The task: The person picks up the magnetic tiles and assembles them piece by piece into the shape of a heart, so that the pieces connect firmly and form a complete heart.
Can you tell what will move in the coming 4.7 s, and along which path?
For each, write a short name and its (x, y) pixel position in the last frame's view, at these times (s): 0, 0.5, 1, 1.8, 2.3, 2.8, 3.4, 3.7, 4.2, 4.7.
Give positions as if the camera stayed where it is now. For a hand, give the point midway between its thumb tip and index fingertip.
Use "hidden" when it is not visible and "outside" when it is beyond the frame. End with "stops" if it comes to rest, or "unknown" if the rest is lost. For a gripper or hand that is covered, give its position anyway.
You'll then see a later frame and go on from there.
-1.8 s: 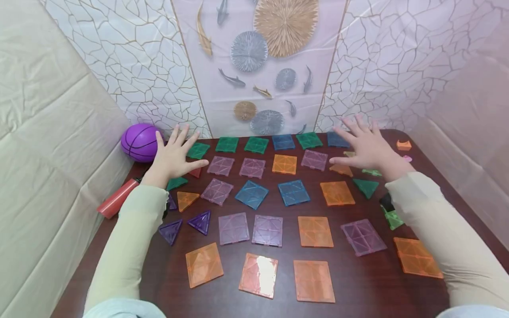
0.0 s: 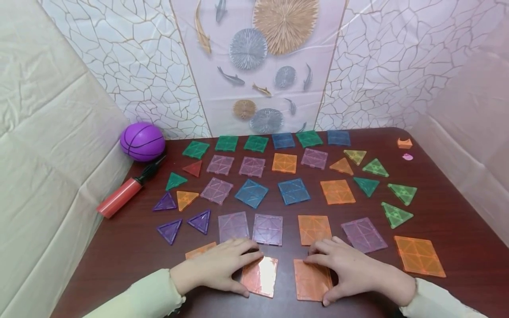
orange square magnetic tile: (259, 275) (263, 274) (269, 275) (270, 274) (271, 273) (274, 272) stops
orange square magnetic tile: (314, 280) (307, 277) (304, 277) (308, 272) stops
orange square magnetic tile: (315, 230) (315, 230) (315, 230) (315, 230) (312, 230) (305, 233) stops
left hand: (263, 271) (269, 273) (273, 277) (275, 275) (276, 273) (278, 273) (279, 272) (279, 272) (275, 241) (268, 230)
right hand: (315, 279) (307, 277) (304, 277) (316, 233) (315, 230) (307, 233) (306, 237) stops

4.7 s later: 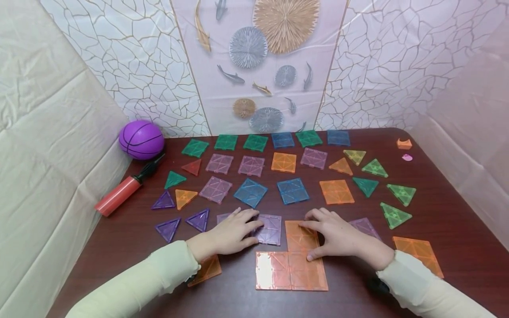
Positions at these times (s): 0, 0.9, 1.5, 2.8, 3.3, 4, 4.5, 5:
orange square magnetic tile: (273, 270) (273, 269) (275, 257) stops
orange square magnetic tile: (308, 271) (307, 270) (307, 257) stops
orange square magnetic tile: (303, 236) (303, 235) (302, 225) stops
blue square magnetic tile: (293, 191) (293, 191) (293, 191) (293, 191) (294, 191) (297, 193) (299, 196) (301, 200)
left hand: (266, 230) (271, 245) (272, 234) stops
right hand: (305, 240) (305, 239) (305, 228) (295, 187) (297, 187) (300, 190) (303, 193) (306, 200)

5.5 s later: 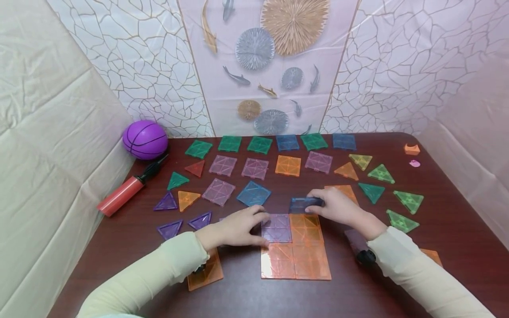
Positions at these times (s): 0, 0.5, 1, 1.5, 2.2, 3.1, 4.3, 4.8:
blue square magnetic tile: (254, 195) (254, 195) (255, 195) (260, 195) (269, 197) (275, 205) stops
left hand: (276, 227) (260, 188) (260, 190) (264, 189) (272, 192) (278, 202) (243, 221) (245, 226)

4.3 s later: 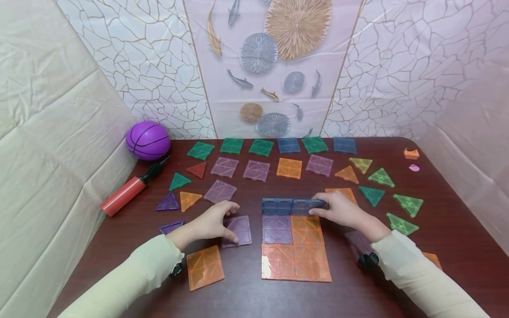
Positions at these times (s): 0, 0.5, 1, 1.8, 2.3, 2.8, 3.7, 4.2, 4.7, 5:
orange square magnetic tile: (278, 261) (278, 261) (278, 261) (278, 261) (278, 261) (278, 261) (278, 260) (268, 245) (260, 230) (260, 230)
orange square magnetic tile: (312, 262) (312, 262) (312, 262) (312, 262) (312, 262) (312, 262) (311, 262) (299, 246) (289, 231) (289, 230)
orange square magnetic tile: (307, 230) (307, 230) (307, 230) (307, 230) (307, 230) (307, 230) (307, 230) (296, 218) (287, 204) (287, 204)
purple square magnetic tile: (278, 230) (278, 230) (278, 230) (278, 230) (278, 230) (278, 230) (277, 229) (267, 217) (260, 204) (260, 203)
blue square magnetic tile: (308, 207) (307, 206) (307, 207) (308, 207) (307, 207) (307, 207) (308, 207) (296, 195) (286, 183) (287, 183)
blue square magnetic tile: (277, 207) (277, 207) (277, 207) (277, 207) (277, 207) (277, 207) (277, 206) (267, 196) (259, 184) (259, 184)
purple square magnetic tile: (236, 231) (238, 229) (241, 222) (247, 219) (254, 221) (260, 221) (260, 220) (251, 208) (244, 196) (244, 195)
left hand: (245, 222) (246, 227) (249, 215) (251, 210) (260, 211) (268, 213) (269, 204) (260, 194) (253, 182) (253, 182)
right hand: (313, 208) (313, 209) (313, 209) (313, 209) (313, 208) (314, 208) (313, 207) (302, 195) (293, 182) (295, 181)

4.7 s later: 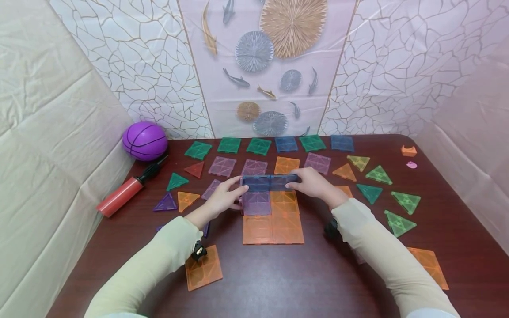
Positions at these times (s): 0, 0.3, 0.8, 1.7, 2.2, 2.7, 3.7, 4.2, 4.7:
orange square magnetic tile: (345, 192) (345, 192) (345, 192) (335, 199) (318, 195) (311, 193) (302, 194) stops
right hand: (291, 181) (293, 180) (323, 189) (327, 193) (323, 182) (319, 182) (302, 183) (319, 207) (352, 239)

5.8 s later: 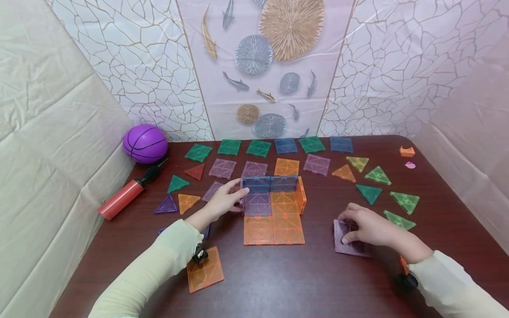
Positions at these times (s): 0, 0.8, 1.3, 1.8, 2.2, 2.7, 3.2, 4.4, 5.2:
purple square magnetic tile: (351, 238) (325, 226) (317, 223) (310, 223) stops
orange square magnetic tile: (404, 265) (404, 265) (404, 265) (404, 265) (404, 265) (404, 265) (404, 265) (401, 261) (338, 256)
right hand: (341, 231) (330, 213) (323, 212) (312, 211) (311, 213) (352, 220) (407, 247) (394, 263) (334, 251)

